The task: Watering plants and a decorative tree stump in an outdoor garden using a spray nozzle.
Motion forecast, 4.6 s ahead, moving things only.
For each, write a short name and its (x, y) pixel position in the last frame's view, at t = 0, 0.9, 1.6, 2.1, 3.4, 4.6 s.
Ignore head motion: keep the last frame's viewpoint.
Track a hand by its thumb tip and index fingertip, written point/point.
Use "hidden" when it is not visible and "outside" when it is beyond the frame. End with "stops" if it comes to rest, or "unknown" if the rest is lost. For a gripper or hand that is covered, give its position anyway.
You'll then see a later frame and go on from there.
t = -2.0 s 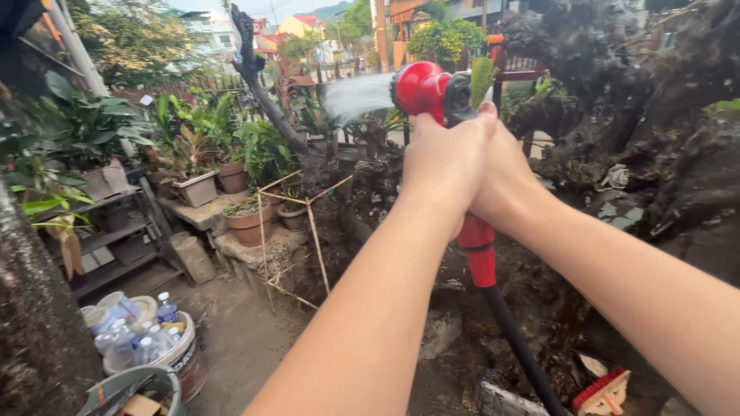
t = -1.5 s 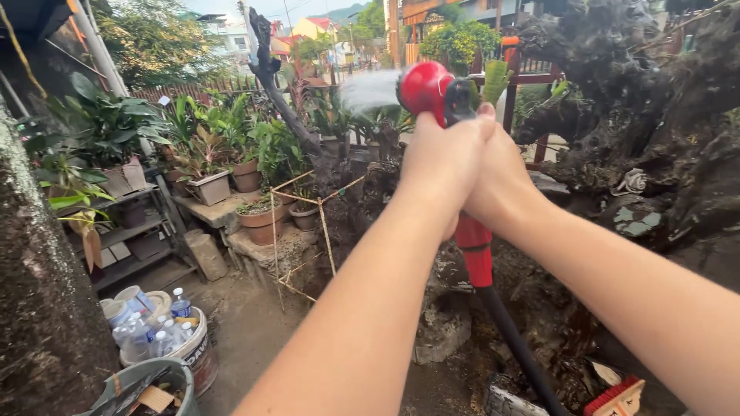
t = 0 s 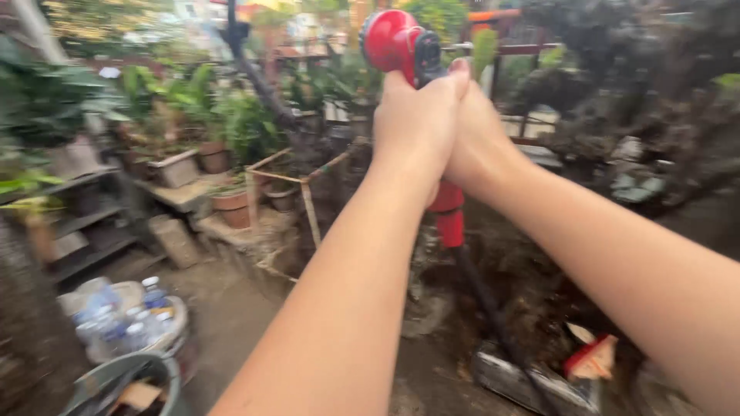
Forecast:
red spray nozzle with black hose: (414, 60) (417, 117) (467, 107) (408, 68) (331, 126) (290, 139)
left hand: (461, 71)/(424, 75) (453, 130)/(430, 135) (508, 131)/(481, 127) (448, 86)/(416, 98) (360, 126)/(350, 139) (306, 142)/(304, 153)
right hand: (407, 119)/(413, 119) (405, 167)/(419, 171) (453, 155)/(462, 156) (379, 125)/(386, 127) (329, 164)/(345, 168) (285, 171)/(301, 174)

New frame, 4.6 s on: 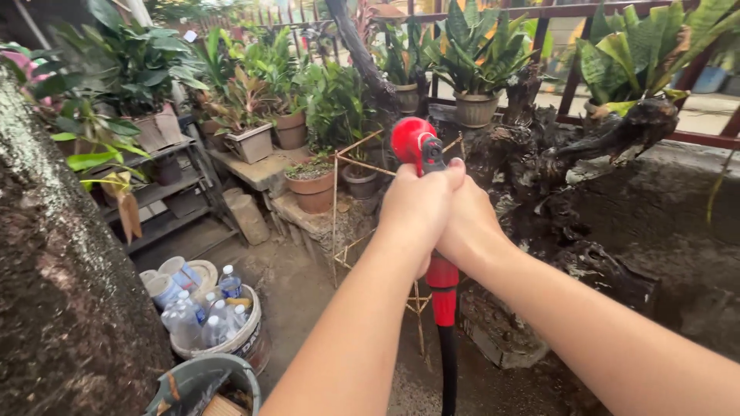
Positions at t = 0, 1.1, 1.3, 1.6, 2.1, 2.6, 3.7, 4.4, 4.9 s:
red spray nozzle with black hose: (427, 155) (349, 158) (348, 176) (355, 193) (374, 167) (382, 166) (453, 22) (463, 23) (432, 44)
left hand: (459, 165)/(442, 176) (379, 162)/(369, 176) (377, 189)/(366, 191) (382, 204)/(369, 210) (404, 183)/(386, 185) (413, 182)/(397, 185) (489, 32)/(454, 55) (495, 33)/(459, 54) (460, 53)/(428, 68)
right hand: (415, 199)/(430, 202) (345, 208)/(367, 209) (344, 227)/(369, 217) (348, 246)/(372, 238) (364, 223)/(392, 204) (372, 219)/(401, 213) (442, 84)/(456, 84) (448, 84)/(462, 82) (421, 104)/(433, 101)

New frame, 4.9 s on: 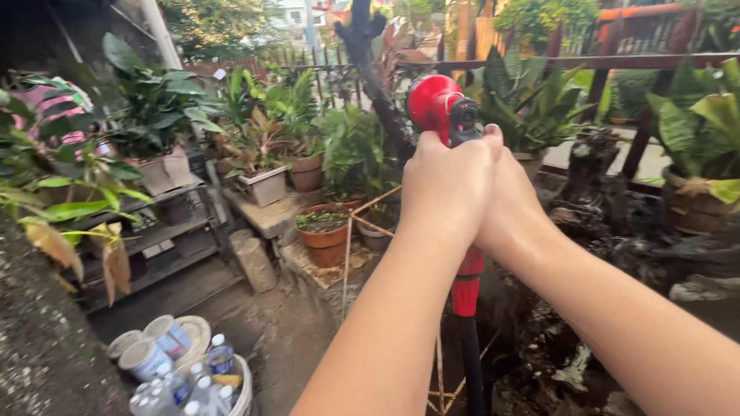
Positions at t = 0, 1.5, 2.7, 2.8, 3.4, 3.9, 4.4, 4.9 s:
red spray nozzle with black hose: (454, 119) (341, 144) (294, 149) (296, 150) (308, 153) (312, 150) (320, 162) (319, 156)
left hand: (491, 135)/(449, 144) (362, 160)/(345, 169) (307, 160)/(300, 171) (309, 157)/(302, 171) (329, 154)/(310, 171) (336, 150)/(315, 163) (346, 162)/(328, 175) (346, 160)/(329, 174)
right hand: (441, 185)/(454, 180) (329, 205)/(351, 203) (296, 205)/(320, 205) (296, 202)/(322, 197) (309, 208)/(329, 205) (317, 202)/(332, 199) (323, 207)/(337, 208) (323, 207)/(334, 205)

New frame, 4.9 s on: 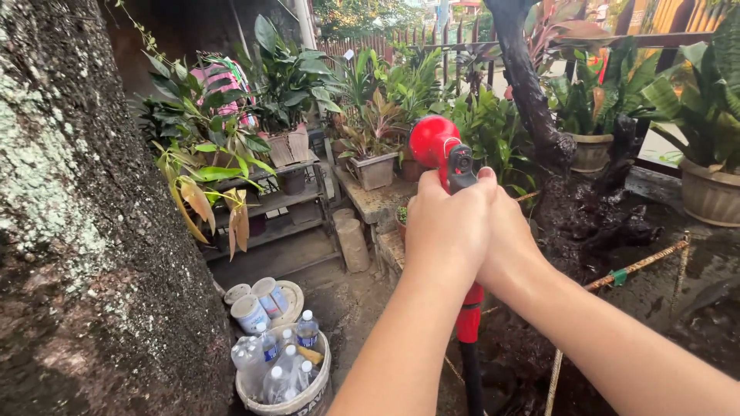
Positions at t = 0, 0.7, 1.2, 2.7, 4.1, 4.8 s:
red spray nozzle with black hose: (452, 162) (435, 150) (436, 150) (461, 129) (455, 97) (463, 103)
left hand: (488, 174)/(461, 185) (469, 166)/(442, 168) (471, 162)/(444, 172) (493, 145)/(467, 150) (489, 108)/(471, 122) (495, 114)/(476, 125)
right hand: (445, 221)/(459, 221) (428, 203)/(453, 189) (430, 199)/(448, 193) (453, 178)/(476, 175) (446, 154)/(468, 156) (452, 156)/(477, 155)

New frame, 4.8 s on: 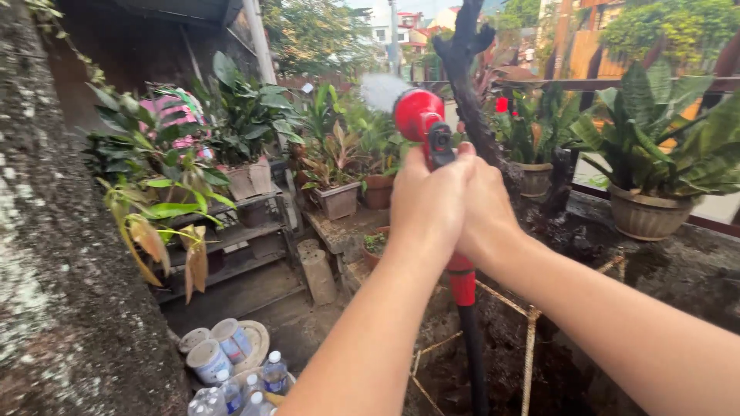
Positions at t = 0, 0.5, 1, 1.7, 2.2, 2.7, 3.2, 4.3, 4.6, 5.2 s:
red spray nozzle with black hose: (432, 136) (439, 119) (447, 115) (455, 115) (442, 105) (438, 102) (438, 148) (513, 262) (511, 272) (583, 289)
left hand: (466, 147)/(445, 156) (474, 129)/(454, 142) (486, 129)/(457, 131) (492, 132)/(458, 128) (475, 116)/(451, 117) (468, 116)/(446, 118) (474, 159)/(434, 161) (554, 278)/(512, 279) (548, 291)/(505, 289) (619, 313)/(567, 306)
right hand: (425, 184)/(445, 182) (432, 170)/(449, 167) (447, 154)/(451, 153) (446, 160)/(451, 161) (429, 150)/(440, 148) (428, 140)/(434, 150) (446, 177)/(445, 191) (516, 306)/(521, 287) (512, 312)/(525, 300) (585, 318)/(577, 324)

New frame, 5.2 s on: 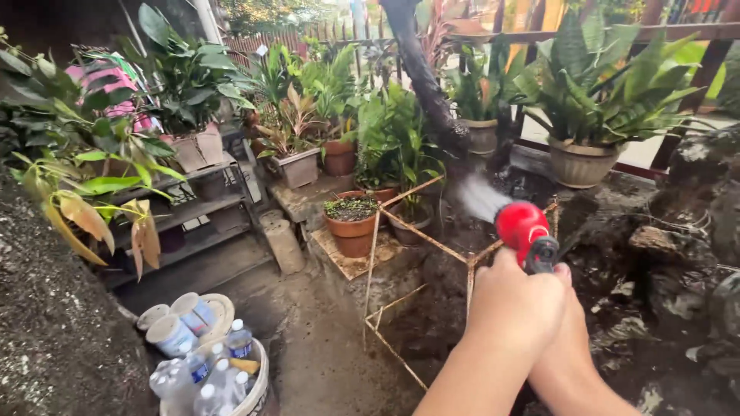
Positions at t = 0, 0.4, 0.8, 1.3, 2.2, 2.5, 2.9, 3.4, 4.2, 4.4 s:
red spray nozzle with black hose: (533, 246) (538, 227) (513, 184) (548, 198) outside outside outside hidden hidden hidden
left hand: (562, 268)/(516, 264) (577, 243)/(541, 246) (553, 199)/(516, 205) (596, 213)/(554, 226) outside outside outside unknown
right hand: (535, 274)/(528, 281) (520, 280)/(544, 274) (503, 236)/(522, 237) (531, 253)/(553, 254) outside outside outside unknown

